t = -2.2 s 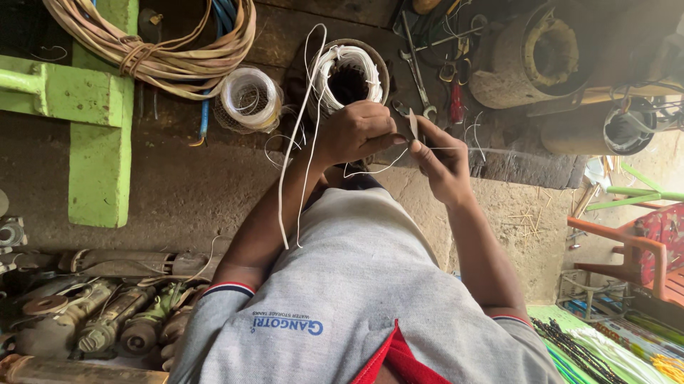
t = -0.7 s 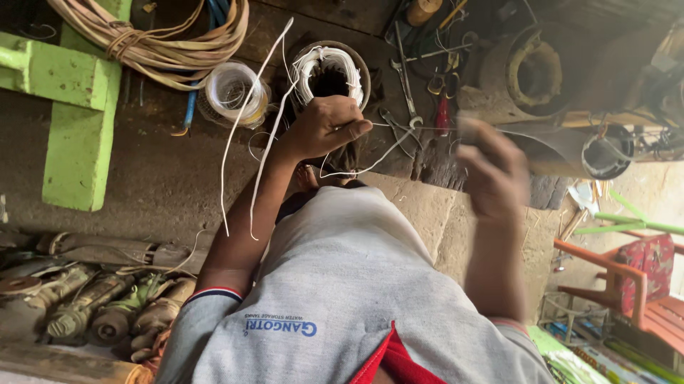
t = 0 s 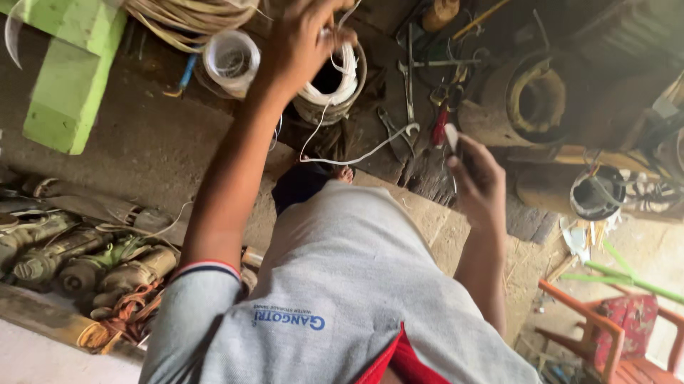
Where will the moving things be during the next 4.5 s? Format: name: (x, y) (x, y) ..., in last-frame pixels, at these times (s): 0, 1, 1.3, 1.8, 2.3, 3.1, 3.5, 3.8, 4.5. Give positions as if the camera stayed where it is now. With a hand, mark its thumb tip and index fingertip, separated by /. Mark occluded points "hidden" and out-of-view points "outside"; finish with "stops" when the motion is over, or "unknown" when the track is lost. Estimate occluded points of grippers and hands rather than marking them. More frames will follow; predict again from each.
small knife: (453, 141) (379, 136) (399, 103) (405, 92) (402, 104) (410, 125) (387, 87) (386, 88) (388, 109)
white stator lead wire: hidden (402, 112) (433, 127) (444, 123) (435, 141) (430, 100) (422, 110) (424, 118) (409, 129)
right hand: (452, 161)/(458, 138) (390, 166)/(386, 125) (394, 126)/(410, 74) (401, 114)/(402, 84) (397, 125)/(406, 101) (401, 145)/(413, 115) (373, 109)/(388, 71) (371, 108)/(388, 75) (382, 126)/(382, 98)

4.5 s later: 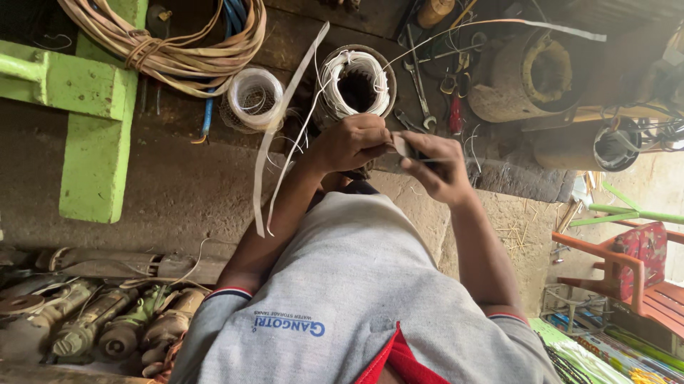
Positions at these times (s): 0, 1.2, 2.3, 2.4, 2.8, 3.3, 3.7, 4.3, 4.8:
small knife: (404, 147) (405, 144) (442, 177) (445, 180) (427, 149) (430, 140) (432, 133) (502, 153) (459, 168)
white stator lead wire: (427, 160) (444, 136) (439, 140) (441, 157) (447, 155) (442, 149) (445, 156) (472, 131) (483, 156)
left hand: (393, 153)/(391, 144) (392, 143)/(383, 142) (391, 146)/(378, 151) (390, 147)/(376, 151) (393, 148)/(381, 149) (391, 146)/(377, 148) (396, 146)/(385, 145) (402, 140)/(384, 145) (412, 140)/(387, 145)
right hand: (402, 164)/(397, 138) (401, 166)/(398, 133) (511, 201)/(528, 164) (455, 202)/(468, 153) (421, 173)/(419, 144) (507, 225)/(505, 195) (415, 152)/(429, 115) (507, 171)/(501, 141) (453, 169)/(450, 147)

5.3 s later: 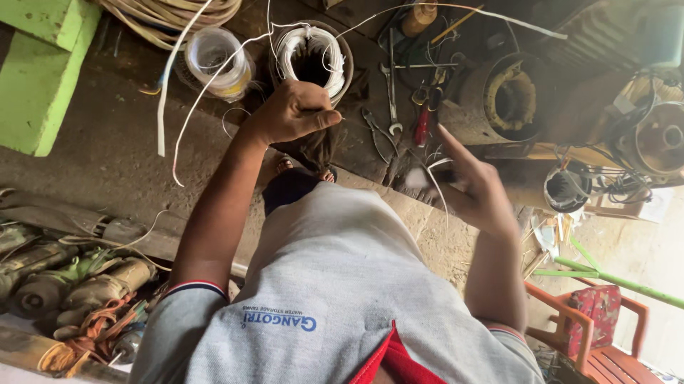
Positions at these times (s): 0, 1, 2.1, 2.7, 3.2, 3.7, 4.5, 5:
small knife: (423, 177) (429, 168) (417, 111) (427, 99) stops
white stator lead wire: (369, 132) (383, 119) (383, 119) (383, 119) (383, 119) (383, 119) (371, 119) (364, 120)
left hand: (335, 122)/(315, 126) (288, 121)/(291, 109) (343, 83)/(334, 59) (341, 116)/(337, 72) outside/(311, 1) unknown
right hand: (429, 185)/(446, 127) (425, 178)/(430, 151) (433, 127)/(430, 106) (340, 164)/(334, 156) (305, 142)/(300, 122) (333, 152)/(332, 136) (349, 77)/(339, 47) (394, 112)/(393, 99)

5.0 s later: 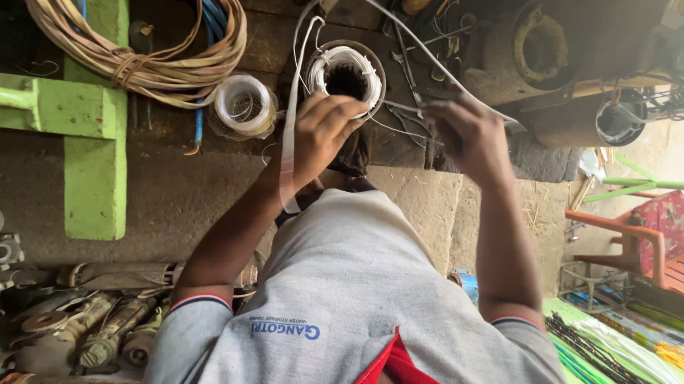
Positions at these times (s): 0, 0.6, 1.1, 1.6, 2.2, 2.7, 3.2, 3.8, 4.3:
white stator lead wire: (404, 131) (395, 145) (401, 141) (403, 139) (407, 143) (411, 149) (406, 149) (412, 150) (413, 153)
left hand: (364, 121)/(366, 105) (367, 119)/(377, 113) (371, 120)/(377, 118) (373, 118)/(380, 113) (389, 133)/(389, 128) (400, 147)/(407, 142) (399, 133)/(402, 126) (392, 118)/(384, 115) (374, 140)/(380, 130)
right hand: (430, 114)/(426, 102) (414, 166)/(408, 156) (421, 165)/(415, 156) (423, 165)/(417, 158) (424, 164)/(418, 157) (421, 166)/(415, 158) (417, 168)/(413, 162) (437, 191)/(437, 189) (452, 187)/(447, 171)

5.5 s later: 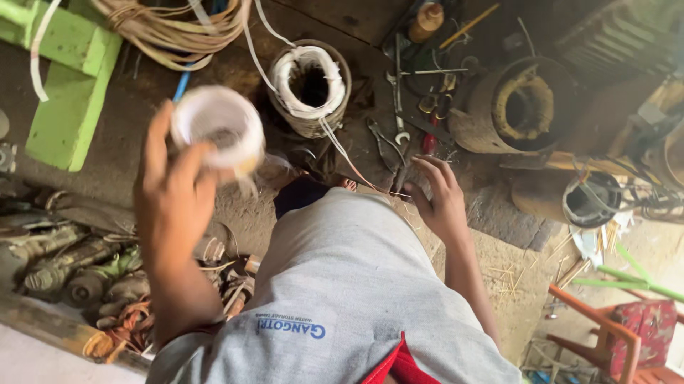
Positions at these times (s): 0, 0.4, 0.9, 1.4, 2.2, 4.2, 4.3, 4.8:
plastic jar with coiled white wire: (219, 132) (493, 212) (503, 205) (492, 188) stops
left hand: (224, 167)/(211, 149) (426, 255)/(441, 226) (249, 157)/(238, 143) (243, 153)/(236, 142) (353, 371)/(350, 343) outside outside (278, 61)/(287, 43)
right hand: (406, 187)/(415, 159) (470, 260)/(495, 175) (475, 212)/(534, 213) (476, 198)/(517, 202) (368, 146)/(372, 139) (381, 140)/(382, 134) stops

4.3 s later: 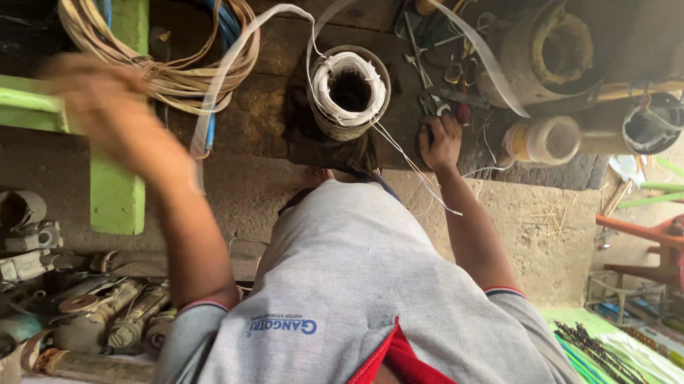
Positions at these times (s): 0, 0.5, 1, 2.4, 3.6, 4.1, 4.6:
coil of beige and blue cable: (160, 45) (160, 45) (160, 45) (160, 45) outside outside (186, 66)
left hand: (111, 86)/(118, 72) (329, 90)/(336, 71) (341, 96)/(351, 79) (247, 39)/(235, 22) (267, 54)/(220, 14) (257, 13)/(216, 7) (249, 135)/(235, 110)
right hand: (424, 127)/(424, 122) (426, 127)/(426, 121) (425, 125)/(426, 119) (432, 124)/(432, 118) (431, 112)/(432, 107) (435, 117)/(441, 104) (530, 111)/(536, 100)

